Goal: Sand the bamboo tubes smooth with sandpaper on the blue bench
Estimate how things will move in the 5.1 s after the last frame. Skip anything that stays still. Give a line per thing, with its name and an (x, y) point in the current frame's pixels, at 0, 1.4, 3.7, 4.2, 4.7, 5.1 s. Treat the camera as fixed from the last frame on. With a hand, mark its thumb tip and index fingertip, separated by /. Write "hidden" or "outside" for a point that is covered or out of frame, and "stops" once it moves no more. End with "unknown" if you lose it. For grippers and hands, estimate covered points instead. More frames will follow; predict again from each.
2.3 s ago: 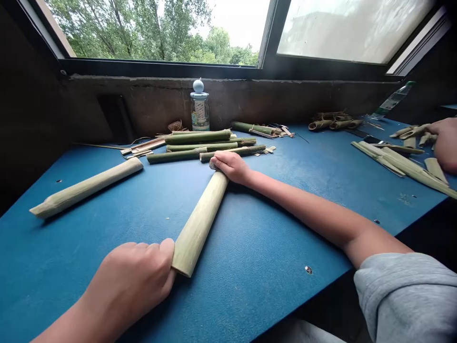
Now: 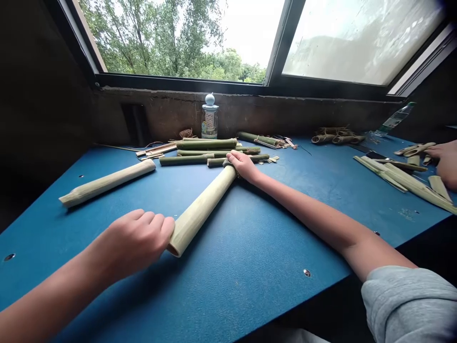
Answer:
thick pale green bamboo tube: (204, 207) (179, 185) (187, 189) (194, 207) (184, 194) (185, 188)
piece of sandpaper: (230, 163) (221, 167) (222, 165) (218, 169) (220, 168) (221, 164)
left hand: (160, 227)/(154, 244) (137, 199)/(122, 216) (151, 205)/(143, 222) (156, 218)/(147, 231) (137, 205)/(140, 205) (148, 210)/(137, 225)
right hand: (227, 154)/(235, 163) (219, 160)/(229, 171) stops

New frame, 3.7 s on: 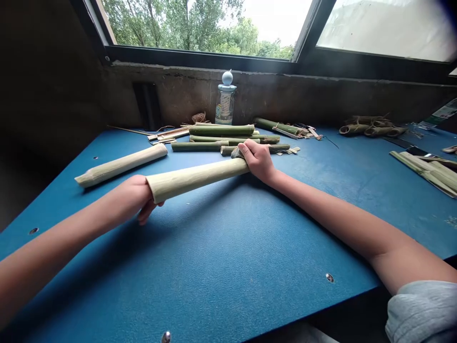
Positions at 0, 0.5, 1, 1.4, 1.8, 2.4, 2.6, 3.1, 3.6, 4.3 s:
thick pale green bamboo tube: (200, 176) (206, 196) (196, 182) (197, 176) (199, 186) (198, 189) (201, 192) (224, 188) (216, 190) (200, 179)
piece of sandpaper: (239, 152) (234, 156) (236, 155) (237, 151) (235, 155) (234, 156) (236, 156) (197, 205) (252, 140) (242, 143)
left hand: (162, 191)/(154, 208) (168, 205)/(158, 217) (147, 190)/(151, 191) (159, 196)/(148, 210) unknown
right hand: (240, 143)/(248, 156) (236, 147)/(246, 158) (236, 148)/(247, 160) (239, 147)/(248, 158) (236, 149)/(247, 160) (238, 149)/(247, 159) (236, 147)/(246, 159) (200, 209)/(208, 210) (246, 138)/(253, 145) (243, 149)/(235, 145)

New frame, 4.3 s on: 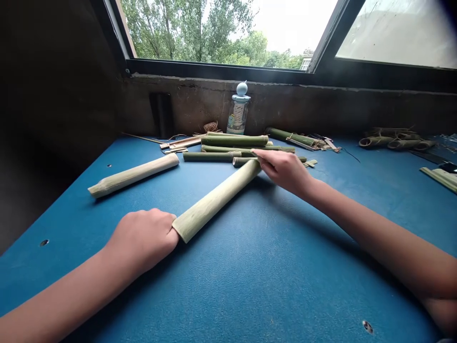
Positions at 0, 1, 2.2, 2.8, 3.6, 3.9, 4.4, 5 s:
thick pale green bamboo tube: (218, 199) (212, 197) (215, 195) (215, 195) (215, 195) (215, 195) (196, 186) (148, 170)
cream bamboo tube with notched end: (135, 175) (135, 175) (135, 175) (180, 175) (197, 185) (203, 195) (199, 206) (199, 206)
piece of sandpaper: (258, 156) (254, 162) (252, 156) (249, 158) (253, 163) (252, 162) (244, 161) (236, 177)
left hand: (173, 227)/(167, 242) (173, 224)/(166, 237) (143, 184)/(126, 194) (169, 193)/(158, 183) (179, 210)/(176, 186) (191, 216)/(189, 196) (177, 195)/(173, 183) (110, 165)/(117, 174)
right hand: (259, 162)/(250, 158) (247, 173)/(239, 170) (256, 181)/(242, 171) (249, 169)/(237, 160) (244, 179)/(230, 168) (245, 173)/(232, 165) (249, 170)/(242, 169) (244, 191)/(229, 185)

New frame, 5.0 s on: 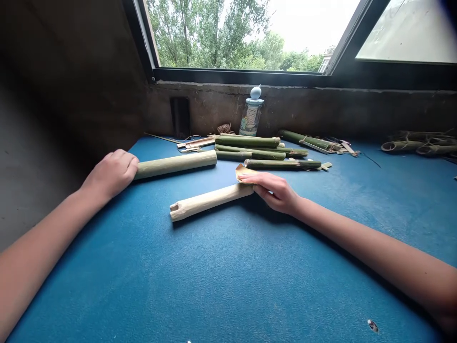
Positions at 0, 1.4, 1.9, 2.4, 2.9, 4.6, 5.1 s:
cream bamboo tube with notched end: (212, 200) (222, 196) (224, 195) (221, 193) (190, 177) stops
slender green bamboo tube: (247, 142) (247, 142) (247, 142) (247, 142) (247, 142) (236, 159) (225, 212)
piece of sandpaper: (248, 174) (235, 181) (232, 188) (239, 171) (254, 160) hidden (281, 144)
left hand: (140, 159)/(144, 167) (218, 204)/(211, 206) (220, 211)/(209, 196) (221, 209)/(201, 206) (218, 133)/(199, 142) (210, 125)/(207, 130) (192, 239)/(172, 241)
right hand: (254, 188)/(241, 182) (242, 193)/(224, 187) (245, 195)/(223, 192) (248, 185)/(228, 181) (253, 174)/(242, 170) unknown

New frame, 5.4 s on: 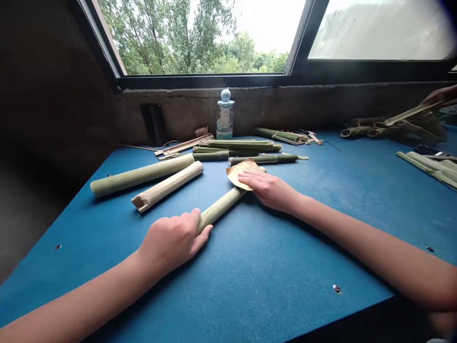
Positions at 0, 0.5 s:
piece of sandpaper: (245, 174) (227, 192)
left hand: (207, 227)/(191, 229) (203, 233)/(182, 237)
right hand: (253, 185)/(239, 182) (242, 204)/(222, 198)

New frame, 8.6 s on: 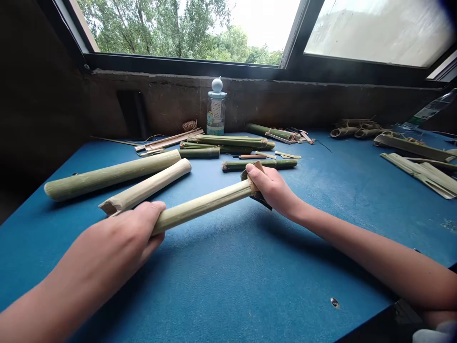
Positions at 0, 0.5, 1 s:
slender green bamboo tube: (200, 206) (207, 213) (165, 263)
piece of sandpaper: (257, 185) (259, 181) (269, 217)
left hand: (154, 227)/(157, 217) (170, 242)/(160, 246) (150, 306)/(136, 294)
right hand: (247, 166)/(252, 187) (254, 169)/(251, 187) (263, 224)/(249, 214)

